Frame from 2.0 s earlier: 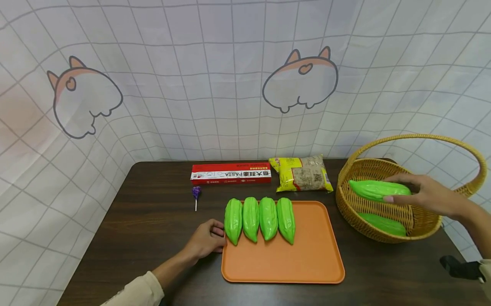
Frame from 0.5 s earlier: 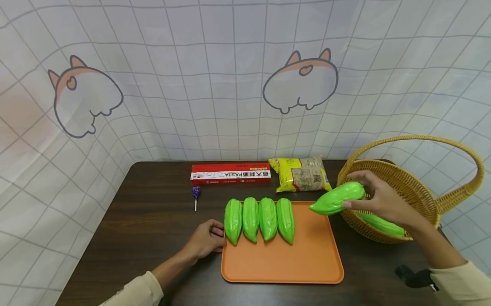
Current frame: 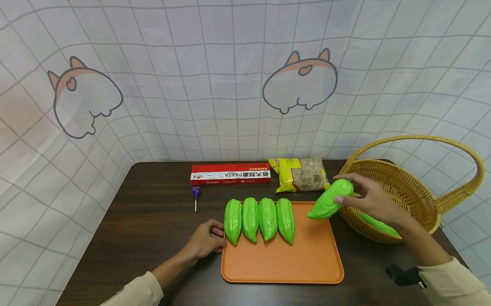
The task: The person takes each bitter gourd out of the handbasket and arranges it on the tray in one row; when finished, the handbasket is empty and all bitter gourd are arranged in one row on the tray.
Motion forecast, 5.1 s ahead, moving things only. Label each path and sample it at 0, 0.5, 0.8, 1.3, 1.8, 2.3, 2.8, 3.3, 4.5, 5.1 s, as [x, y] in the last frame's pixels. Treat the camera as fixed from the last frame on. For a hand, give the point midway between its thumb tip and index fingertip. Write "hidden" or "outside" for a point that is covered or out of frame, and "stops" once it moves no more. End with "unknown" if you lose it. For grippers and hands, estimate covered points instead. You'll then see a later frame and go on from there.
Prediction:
green bitter gourd: [331, 200] [326, 203] [323, 206] [319, 211] [313, 217] [306, 221] [304, 220] stops
right hand: [332, 188] [325, 188] [322, 189] [316, 192] [307, 197] [299, 200] [297, 199] [297, 200] [297, 201] [300, 198]

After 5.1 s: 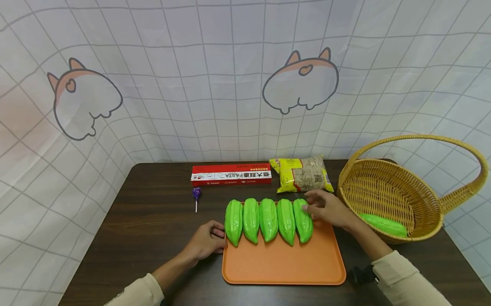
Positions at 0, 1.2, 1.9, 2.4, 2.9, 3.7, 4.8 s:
green bitter gourd: [384, 225] [384, 225] [384, 220] [384, 222] [382, 211] [382, 209] [378, 207]
right hand: [301, 198] [357, 194] [362, 184] [355, 193] [356, 185] [372, 184] [371, 190]

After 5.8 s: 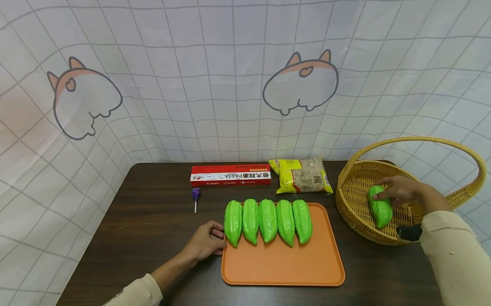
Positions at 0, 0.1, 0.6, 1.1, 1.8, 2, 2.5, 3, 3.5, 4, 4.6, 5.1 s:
green bitter gourd: [381, 207] [381, 205] [379, 200] [377, 194] [382, 189] [382, 189] [379, 193] [367, 201] [348, 211] [324, 221] [320, 221] [320, 225]
right hand: [368, 190] [368, 189] [367, 183] [368, 177] [375, 172] [376, 172] [377, 175] [363, 181] [343, 190] [320, 199] [315, 201] [313, 209]

